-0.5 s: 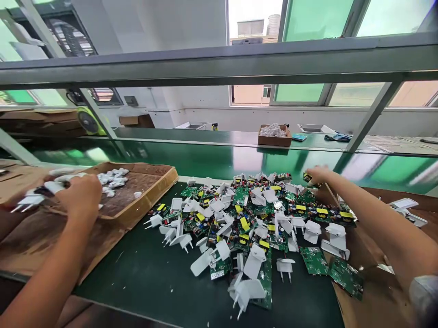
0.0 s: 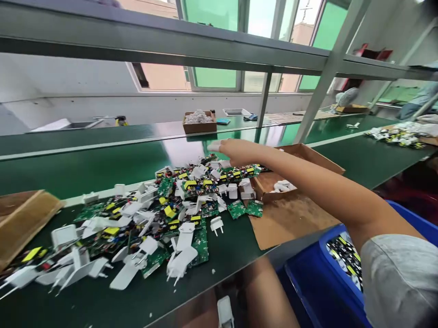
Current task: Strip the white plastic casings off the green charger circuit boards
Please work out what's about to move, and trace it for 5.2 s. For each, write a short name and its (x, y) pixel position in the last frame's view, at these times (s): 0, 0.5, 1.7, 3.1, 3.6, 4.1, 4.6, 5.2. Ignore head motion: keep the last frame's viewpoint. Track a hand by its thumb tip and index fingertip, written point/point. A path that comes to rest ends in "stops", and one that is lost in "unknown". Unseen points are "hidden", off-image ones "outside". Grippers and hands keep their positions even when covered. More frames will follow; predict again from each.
green charger circuit board with white plug: hidden (252, 321) (209, 273) (221, 277) (218, 283) (216, 276) (215, 270) (223, 271)
right hand: (229, 162)/(212, 153) (290, 182)/(284, 183) (230, 276)/(220, 264) (223, 298)/(213, 271) (227, 289)/(218, 279) (218, 296)/(213, 274) (229, 282)/(227, 261) (287, 177)/(285, 179)

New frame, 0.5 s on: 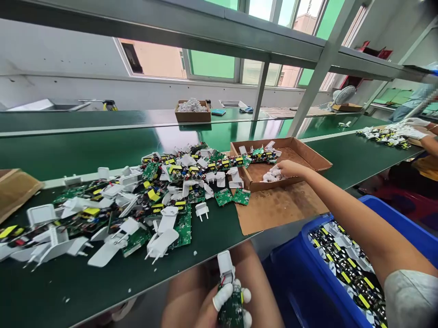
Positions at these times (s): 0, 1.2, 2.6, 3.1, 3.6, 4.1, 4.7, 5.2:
green charger circuit board with white plug: (230, 299) (186, 252) (199, 257) (194, 261) (194, 256) (194, 251) (202, 252) (221, 245)
left hand: (229, 280)/(238, 280) (193, 251)/(192, 231) (190, 262)/(199, 241) (199, 266)/(204, 257) (189, 255)/(199, 251) (186, 249)/(195, 236) (204, 256)/(201, 239) (228, 252)/(219, 237)
right hand: (277, 173)/(272, 174) (205, 253)/(198, 245) (197, 274)/(191, 252) (201, 265)/(195, 259) (193, 274)/(192, 255) (205, 261)/(206, 243) (275, 169)/(273, 171) (284, 172)/(280, 174)

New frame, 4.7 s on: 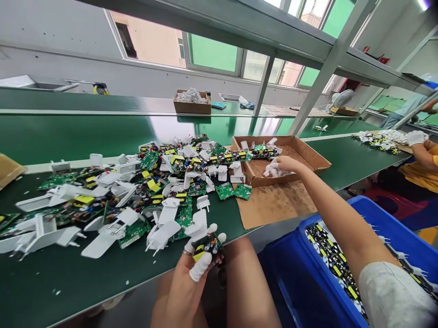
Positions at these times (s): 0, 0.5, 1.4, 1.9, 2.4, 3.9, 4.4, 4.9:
green charger circuit board with white plug: (205, 243) (223, 238) (231, 237) (224, 242) (217, 242) (190, 115) hidden hidden
small white lump: hidden (279, 167) (275, 168) (231, 228) (259, 198) hidden (263, 202) (263, 202)
left hand: (209, 247)/(204, 230) (233, 244)/(221, 228) (238, 239)/(228, 226) (235, 240)/(226, 219) (215, 227)/(214, 221) unknown
right hand: (276, 165)/(274, 167) (287, 168)/(282, 169) (276, 165)/(270, 165) (236, 237)/(224, 232) (253, 208)/(252, 194) (190, 123)/(198, 112) (244, 135)/(246, 121) (268, 176)/(265, 178)

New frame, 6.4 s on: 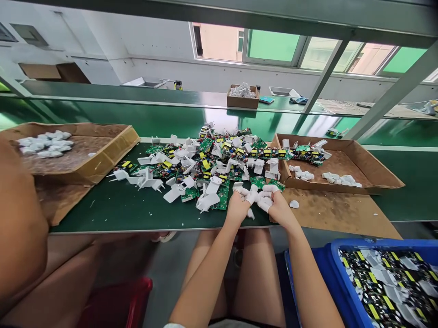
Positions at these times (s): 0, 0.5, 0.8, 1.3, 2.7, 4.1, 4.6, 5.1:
handful of small white pieces: (256, 196) (259, 201) (264, 204) hidden (253, 206) stops
left hand: (256, 194)/(248, 194) (252, 207)/(252, 200) (251, 203)/(253, 200) unknown
right hand: (257, 201)/(260, 191) (266, 209)/(260, 201) (265, 208)/(265, 206) (276, 207)/(270, 196) (289, 207)/(282, 201) unknown

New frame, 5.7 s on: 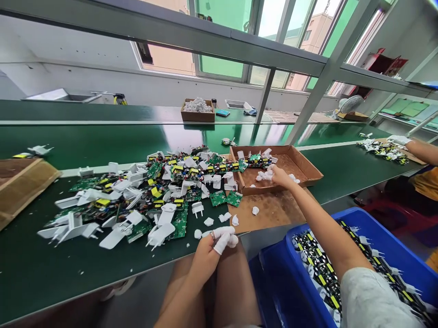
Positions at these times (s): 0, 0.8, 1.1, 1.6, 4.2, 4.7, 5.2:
cluster of small white pieces: (266, 175) (243, 205) (224, 209) (220, 212) (220, 212) (218, 212) (227, 216)
left hand: (231, 234)/(236, 233) (242, 213)/(241, 204) (228, 203)/(223, 210) (211, 211)/(217, 209) (212, 239)/(213, 230) (215, 229)/(220, 227) (225, 227)/(224, 221)
right hand: (270, 178)/(269, 173) (249, 207)/(250, 197) (244, 212)/(242, 204) (241, 215)/(242, 214) (249, 211)/(251, 210) (252, 216)/(246, 215) (250, 213)/(245, 211)

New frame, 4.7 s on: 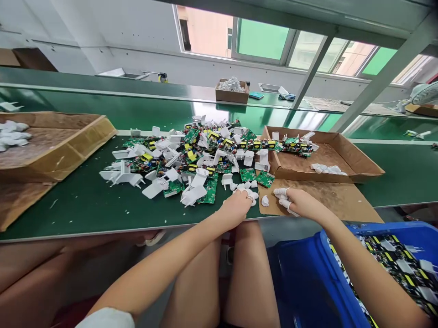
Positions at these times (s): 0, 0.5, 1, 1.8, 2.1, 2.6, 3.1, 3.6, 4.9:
cluster of small white pieces: (248, 190) (257, 196) (280, 184) (290, 191) (290, 188) (297, 185) (292, 188) (298, 195) (295, 192)
left hand: (243, 205)/(248, 205) (255, 205)/(253, 200) (278, 179)/(278, 184) (297, 195)/(292, 186) (298, 192)/(290, 181) (293, 184)/(293, 183) (299, 191)/(291, 184) (299, 192)/(299, 187) (181, 193)/(183, 183)
right hand: (285, 200)/(277, 199) (283, 197)/(277, 195) (286, 191)/(286, 184) (299, 176)/(292, 174) (292, 192)/(293, 179) (314, 185)/(308, 179) (305, 186)/(300, 182) (301, 194)/(295, 186) (256, 195)/(251, 186)

